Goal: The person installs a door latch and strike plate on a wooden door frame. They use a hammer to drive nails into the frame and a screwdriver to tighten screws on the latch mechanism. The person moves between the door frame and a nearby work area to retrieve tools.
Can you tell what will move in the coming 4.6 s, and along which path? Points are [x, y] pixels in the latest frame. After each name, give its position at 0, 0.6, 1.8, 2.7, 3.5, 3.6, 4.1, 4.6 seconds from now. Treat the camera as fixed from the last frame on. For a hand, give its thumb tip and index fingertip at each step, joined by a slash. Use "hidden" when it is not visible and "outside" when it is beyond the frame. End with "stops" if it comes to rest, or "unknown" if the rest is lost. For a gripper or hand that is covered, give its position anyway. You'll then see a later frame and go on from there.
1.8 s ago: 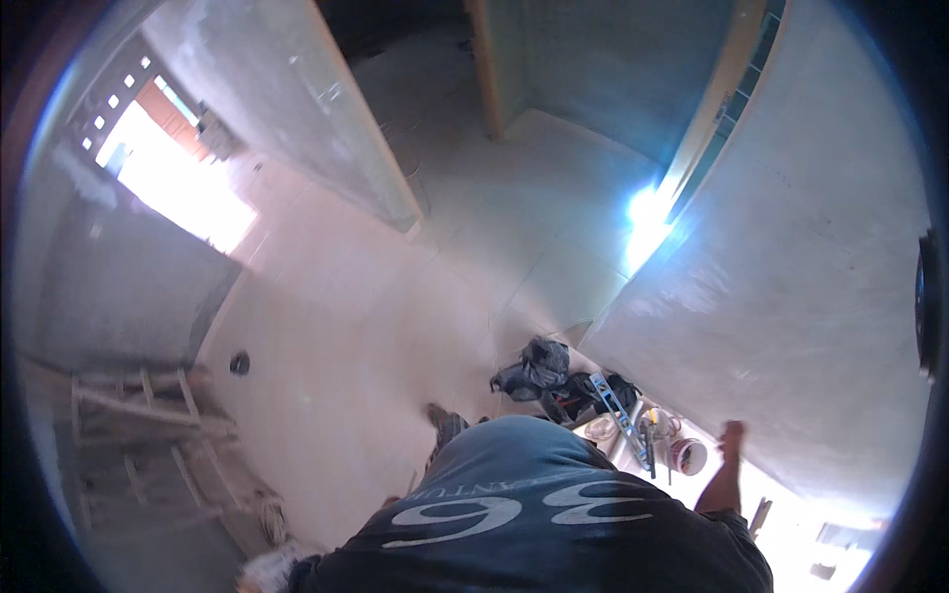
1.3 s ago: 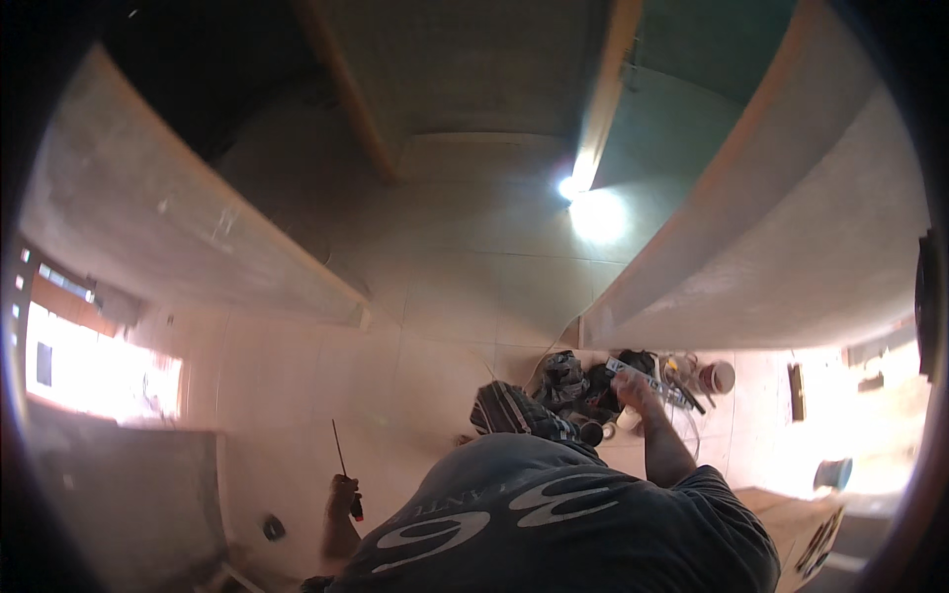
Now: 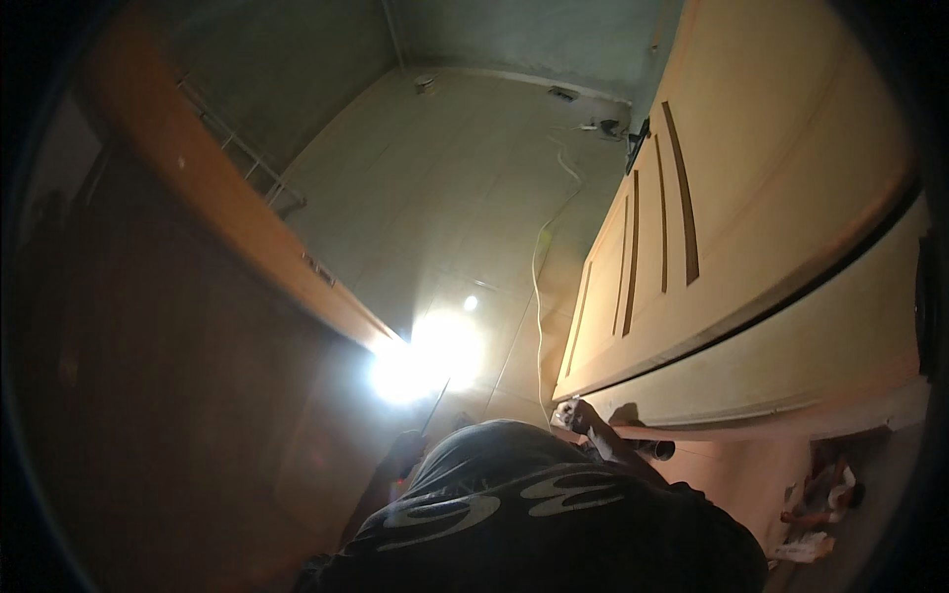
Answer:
long screwdriver with red and black handle: [406, 471] [459, 280] [441, 123] [542, 30] [609, 52] [619, 58] [652, 45] [636, 39]
left hand: [427, 438]/[421, 450] [463, 286]/[454, 297] [444, 125]/[441, 128] [545, 31]/[546, 35] [597, 35]/[604, 38] [609, 36]/[614, 39] [665, 18]/[669, 22] [678, 21]/[682, 26]
right hand: [556, 418]/[562, 420] [556, 367]/[561, 377] [573, 216]/[575, 220] [551, 51]/[557, 51] [600, 50]/[600, 53] [612, 56]/[611, 59] [652, 48]/[649, 48] [639, 44]/[636, 43]

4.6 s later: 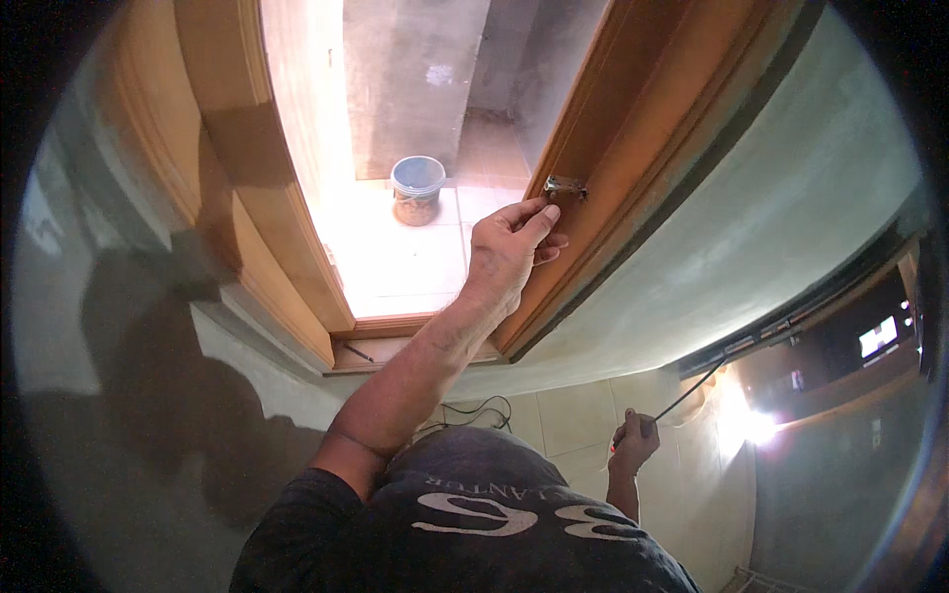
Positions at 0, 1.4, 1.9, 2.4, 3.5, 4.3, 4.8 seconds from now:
long screwdriver with red and black handle: [660, 415] [618, 402] [606, 405] [616, 401] [618, 411] [581, 393] [533, 325]
wooden window sash with glass pane and latch: [427, 148] [422, 116] [415, 108] [423, 144] [431, 139] [421, 139] [414, 144]
left hand: [556, 212]/[551, 207] [550, 193]/[553, 203] [546, 195]/[549, 202] [565, 197]/[570, 213] [572, 198]/[577, 221] [560, 169]/[571, 198] [524, 340]/[547, 336]
right hand: [631, 410]/[631, 421] [592, 403]/[591, 412] [581, 409]/[581, 419] [588, 407]/[589, 416] [585, 415]/[587, 424] [575, 450]/[597, 410] [485, 420]/[526, 357]

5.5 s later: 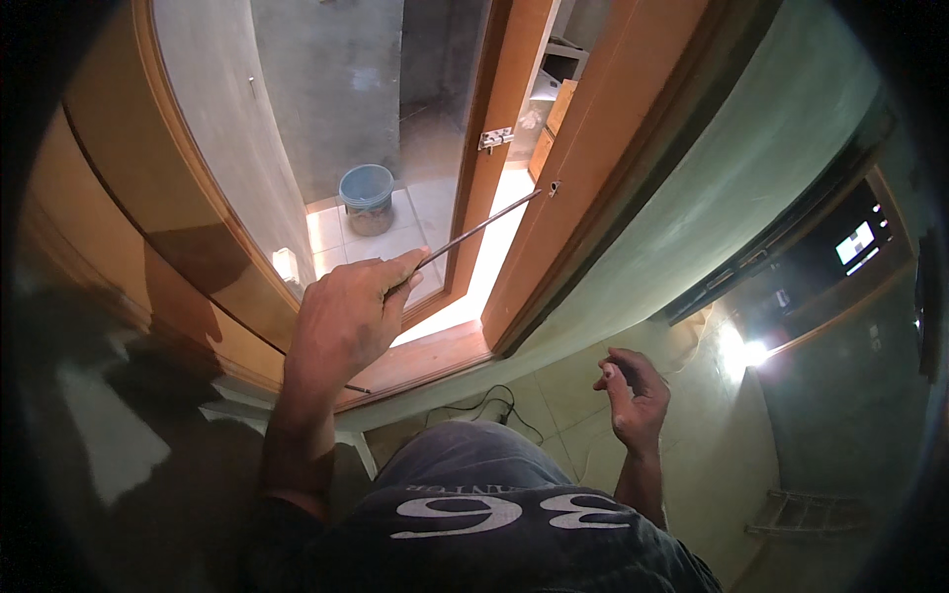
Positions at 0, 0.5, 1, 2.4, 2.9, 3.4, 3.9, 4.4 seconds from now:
long screwdriver with red and black handle: [426, 261] [439, 235] [438, 218] [463, 247] [466, 252] [443, 256] [442, 251] [444, 239]
left hand: [410, 280]/[420, 254] [414, 259]/[427, 228] [409, 235]/[420, 211] [432, 278]/[451, 240] [439, 281]/[455, 245] [406, 282]/[425, 253] [411, 277]/[431, 243] [409, 261]/[431, 230]
right hand: [609, 369]/[612, 352] [590, 359]/[588, 348] [604, 336]/[601, 328] [637, 235]/[643, 229] [641, 237]/[630, 265] [632, 241]/[626, 240] stops

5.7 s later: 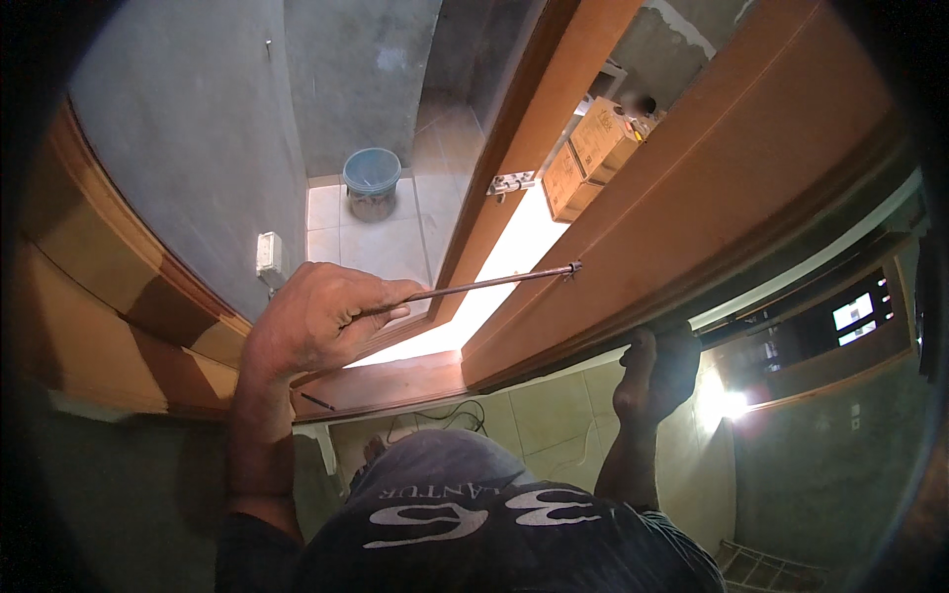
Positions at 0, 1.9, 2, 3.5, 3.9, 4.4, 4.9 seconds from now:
long screwdriver with red and black handle: [423, 296] [643, 472] [643, 472] [611, 449] [597, 430] stops
wooden window sash with glass pane and latch: [326, 170] [311, 158] [310, 155] [316, 212] [318, 218] [320, 220] [313, 197]
left hand: [392, 311]/[415, 289] [503, 185]/[509, 193] [503, 184]/[509, 192] [530, 273]/[535, 284] [534, 281]/[534, 287] [526, 265]/[525, 267] [508, 256]/[511, 254]
right hand: [638, 332]/[642, 335] [606, 472]/[608, 466] [605, 472]/[607, 466] [580, 459]/[580, 452] [566, 444]/[566, 436] [564, 449]/[564, 441] [569, 450]/[568, 444]

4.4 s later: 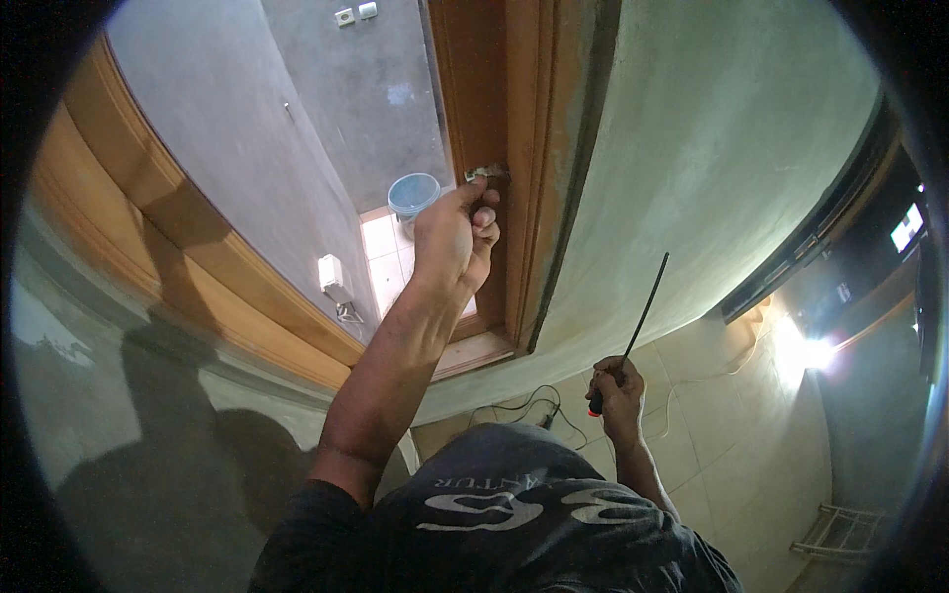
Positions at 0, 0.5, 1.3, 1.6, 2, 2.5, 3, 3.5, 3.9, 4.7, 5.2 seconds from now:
long screwdriver with red and black handle: [626, 354] [633, 361] [637, 361] [631, 360] [601, 366] [558, 363] [505, 367] [383, 320] [301, 219] [355, 217] [371, 230]
wooden window sash with glass pane and latch: [319, 166] [318, 163] [341, 182] [344, 175] [336, 171] [252, 170] stops
left hand: [477, 182]/[479, 185] [467, 183]/[473, 183] [488, 188]/[503, 196] [496, 184]/[511, 193] [489, 169]/[504, 178] [451, 179]/[452, 172] [517, 375]/[518, 333] [415, 351]/[426, 274] [235, 286]/[317, 228] [288, 250]/[373, 228] [352, 231]/[358, 201]
right hand: [600, 376]/[599, 369] [608, 380]/[607, 375] [612, 378]/[613, 372] [606, 383]/[606, 371] [584, 398]/[583, 369] [558, 414]/[564, 370] [520, 368]/[522, 352] [585, 340]/[572, 334] [603, 368]/[594, 369] [602, 381]/[596, 383] [572, 369]/[569, 372]

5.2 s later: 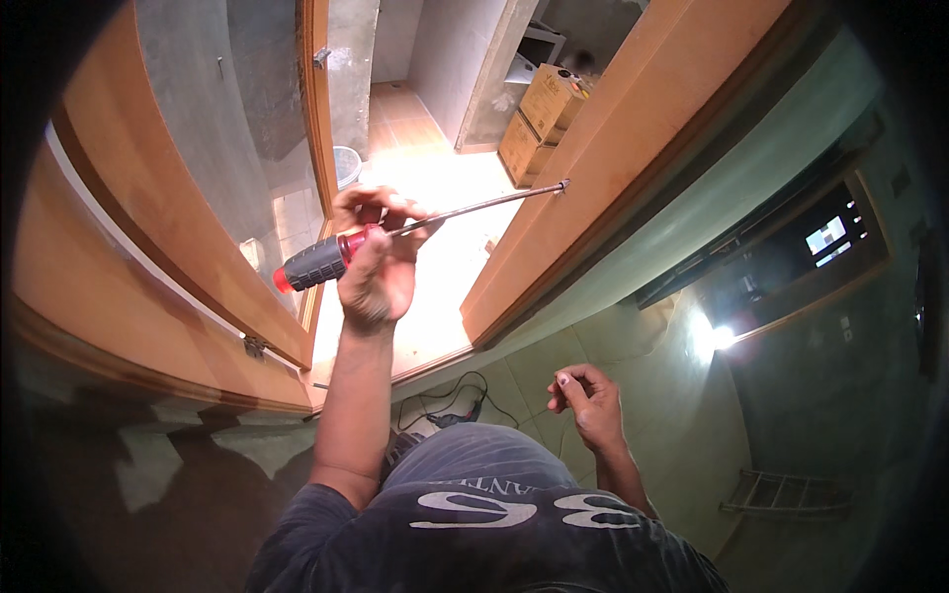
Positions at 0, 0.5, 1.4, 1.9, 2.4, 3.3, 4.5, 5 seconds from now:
long screwdriver with red and black handle: [389, 236] [366, 233] [380, 206] [408, 199] [401, 204] [414, 208] [409, 210] [401, 214]
left hand: [365, 237]/[367, 193] [281, 244]/[289, 204] [287, 225]/[295, 185] [339, 206]/[362, 169] [311, 240]/[347, 175] [345, 221]/[354, 213] [345, 229]/[358, 213] [362, 230]/[363, 213]
right hand: [564, 376]/[558, 378] [556, 360]/[550, 363] [552, 365]/[546, 368] [552, 366]/[546, 369] [545, 380]/[541, 384] [515, 380]/[513, 383] [518, 386]/[517, 389] [527, 390]/[526, 393]

